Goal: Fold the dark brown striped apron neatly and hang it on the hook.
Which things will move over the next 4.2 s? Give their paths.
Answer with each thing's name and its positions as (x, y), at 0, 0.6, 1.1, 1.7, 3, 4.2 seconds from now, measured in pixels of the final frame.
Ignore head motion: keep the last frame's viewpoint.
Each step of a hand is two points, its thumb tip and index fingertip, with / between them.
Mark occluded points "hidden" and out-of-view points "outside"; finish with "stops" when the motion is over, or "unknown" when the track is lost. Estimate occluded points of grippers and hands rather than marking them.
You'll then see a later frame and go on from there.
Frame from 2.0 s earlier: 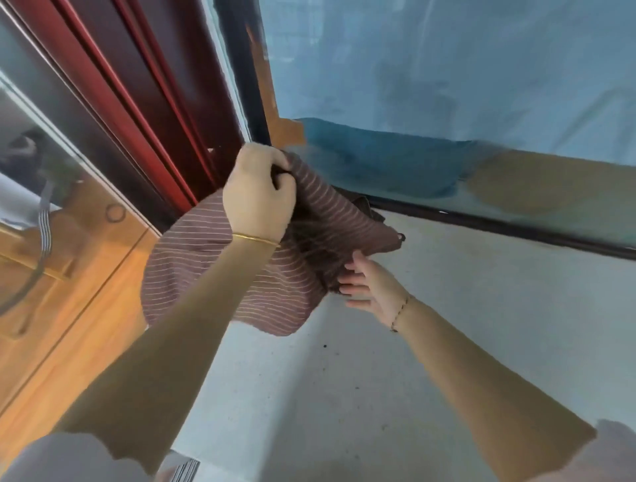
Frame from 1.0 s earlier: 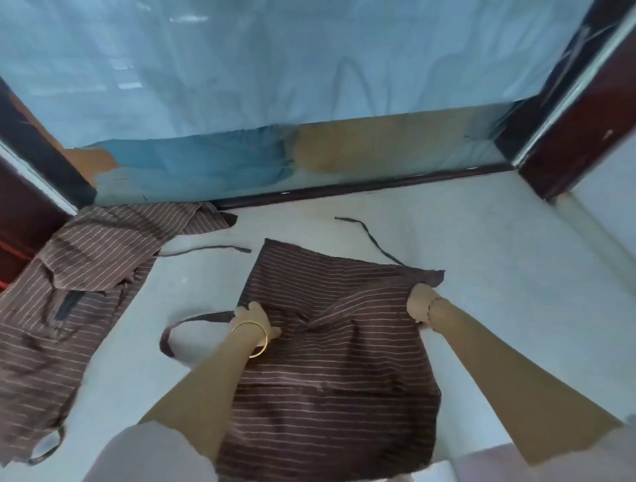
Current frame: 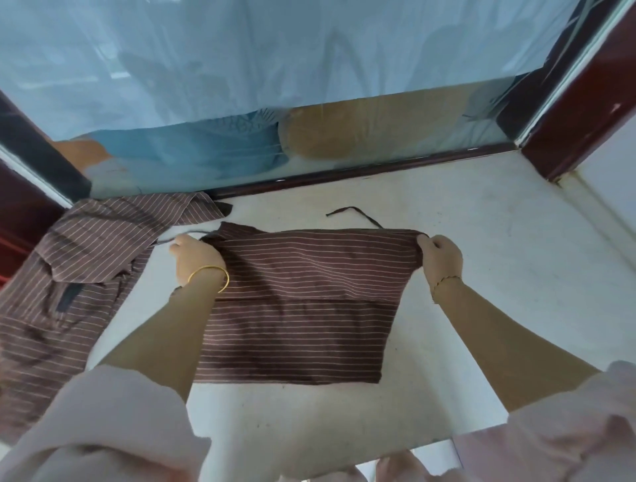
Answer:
dark brown striped apron: (303, 303) (321, 300) (343, 284) (335, 298) (424, 409) outside
left hand: (195, 249)/(176, 242) (340, 228)/(352, 209) (283, 217)/(309, 217) (316, 285)/(314, 267) outside outside/(418, 465)
right hand: (424, 236)/(426, 253) (390, 188)/(375, 186) (356, 250)/(360, 255) (365, 282)/(350, 288) (507, 470)/(499, 422) (633, 480)/outside

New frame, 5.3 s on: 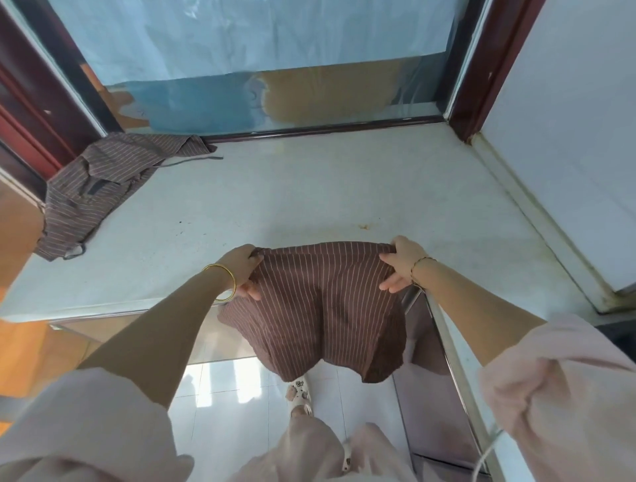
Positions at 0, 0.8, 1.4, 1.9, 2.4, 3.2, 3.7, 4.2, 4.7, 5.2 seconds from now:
dark brown striped apron: (323, 303) (340, 334) (312, 190) (355, 221) (342, 217) (346, 200) (349, 192) (351, 189) (346, 201) (346, 195)
left hand: (263, 264)/(258, 261) (267, 319)/(261, 324) (251, 47)/(250, 41) (345, 199)/(350, 183) (306, 170)/(305, 171) (324, 173)/(313, 161) (335, 181)/(322, 163) (334, 182)/(323, 159) (336, 187)/(324, 161) (333, 185)/(321, 157)
right hand: (377, 262)/(385, 259) (401, 336)/(412, 331) (375, 136)/(378, 107) (440, 195)/(469, 175) (356, 208)/(359, 187) (370, 154)/(373, 150) (359, 147)/(354, 147) (389, 127)/(380, 114) (356, 137)/(362, 142) (377, 133)/(381, 116)

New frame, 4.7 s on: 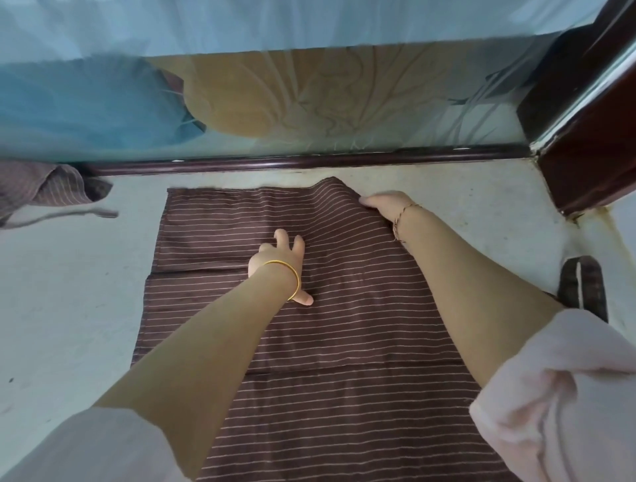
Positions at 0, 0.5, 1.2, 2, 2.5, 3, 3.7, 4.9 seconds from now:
dark brown striped apron: (328, 333) (327, 327) (322, 350) (323, 412) (319, 426) (321, 434) (281, 329) (296, 335)
left hand: (311, 303)/(298, 233) (307, 296)/(292, 225) (306, 340)/(303, 303) outside outside outside/(202, 460) (135, 256)/(149, 260) (207, 253)/(201, 254)
right hand: (360, 197)/(371, 197) (402, 199)/(415, 162) (335, 375)/(340, 334) outside outside outside (403, 226)/(384, 206) (350, 237)/(356, 236)

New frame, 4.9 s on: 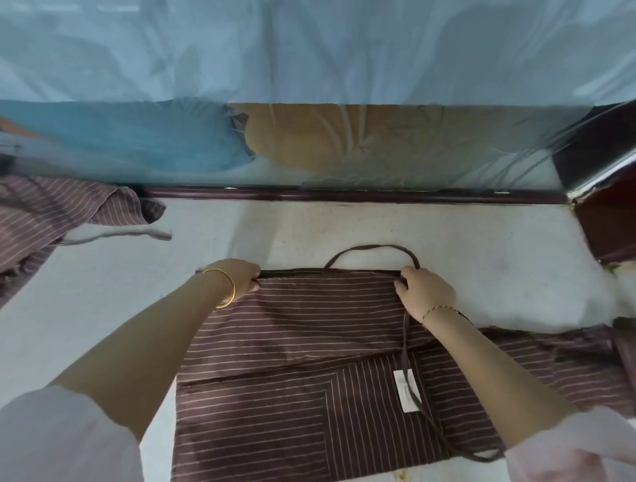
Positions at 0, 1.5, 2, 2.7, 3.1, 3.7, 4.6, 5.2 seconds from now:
dark brown striped apron: (343, 368) (360, 351) (371, 351) (370, 344) (359, 352) (344, 348) (350, 335) (334, 322)
left hand: (258, 281)/(251, 281) (346, 286)/(356, 260) (340, 274)/(343, 253) (338, 263)/(340, 244) (306, 258)/(303, 247) (255, 267)/(250, 257) (356, 302)/(352, 285) (478, 374)/(485, 350)
right hand: (397, 273)/(400, 272) (413, 223)/(415, 228) (451, 238)/(452, 234) (461, 201)/(458, 167) (351, 262)/(345, 249) (328, 253)/(336, 249) (380, 324)/(380, 303) (528, 394)/(544, 376)

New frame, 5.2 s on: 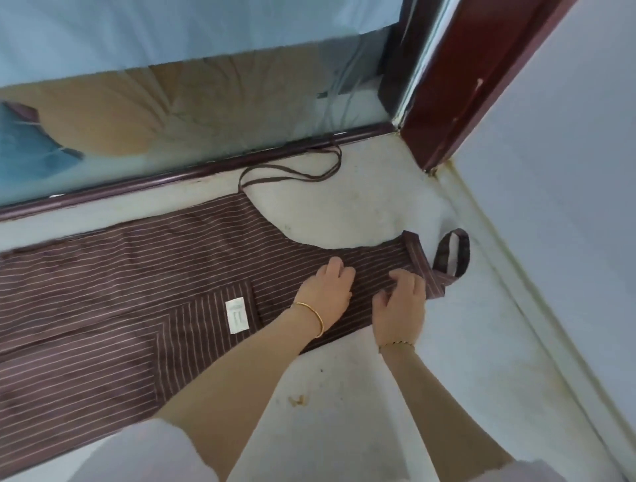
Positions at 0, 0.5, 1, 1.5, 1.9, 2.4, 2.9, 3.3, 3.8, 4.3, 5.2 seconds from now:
dark brown striped apron: (204, 293) (228, 287) (250, 279) (246, 282) (236, 276) (247, 262) (254, 257) (258, 257) (287, 248) (262, 258) (266, 284)
left hand: (346, 291)/(348, 270) (383, 301)/(391, 252) (384, 301)/(392, 249) (385, 303)/(392, 272) (393, 250)/(389, 226) (407, 242)/(408, 241) (415, 240)/(409, 246) (412, 240)/(409, 235) (496, 188)/(498, 160) (469, 131)/(466, 139) (358, 232)/(362, 226)
right hand: (383, 291)/(392, 272) (491, 237)/(490, 228) (548, 129)/(514, 119) (523, 126)/(506, 102) (457, 236)/(449, 233) (429, 252)/(421, 258) (431, 220)/(431, 220) (462, 189)/(457, 185) (502, 156)/(488, 148) (479, 166)/(474, 155) (413, 264)/(417, 238)

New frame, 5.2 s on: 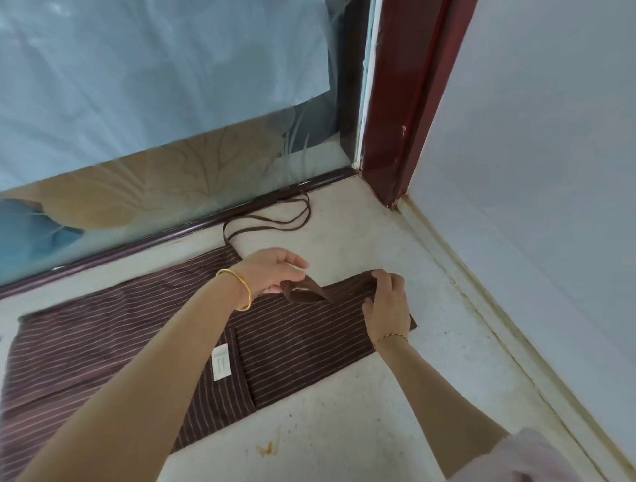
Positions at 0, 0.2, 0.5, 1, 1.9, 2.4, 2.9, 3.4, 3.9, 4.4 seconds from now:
dark brown striped apron: (224, 333) (186, 333) (188, 337) (187, 339) (197, 347) (187, 378) (215, 384) (221, 357) (234, 328) (272, 357)
left hand: (301, 276)/(307, 269) (276, 313)/(278, 304) (266, 317)/(261, 313) (258, 322)/(244, 314) (157, 293)/(150, 279) (62, 378)/(75, 354) outside/(70, 447) (218, 402)/(237, 349) (263, 362)/(239, 318) (245, 416)/(252, 400)
right hand: (373, 299)/(374, 273) (370, 302)/(372, 277) (370, 306)/(374, 277) (366, 294)/(378, 276) (216, 255)/(216, 254) (255, 304)/(244, 306) (284, 399)/(269, 385) (307, 382)/(302, 366) (351, 357)/(348, 322) (287, 419)/(290, 382)

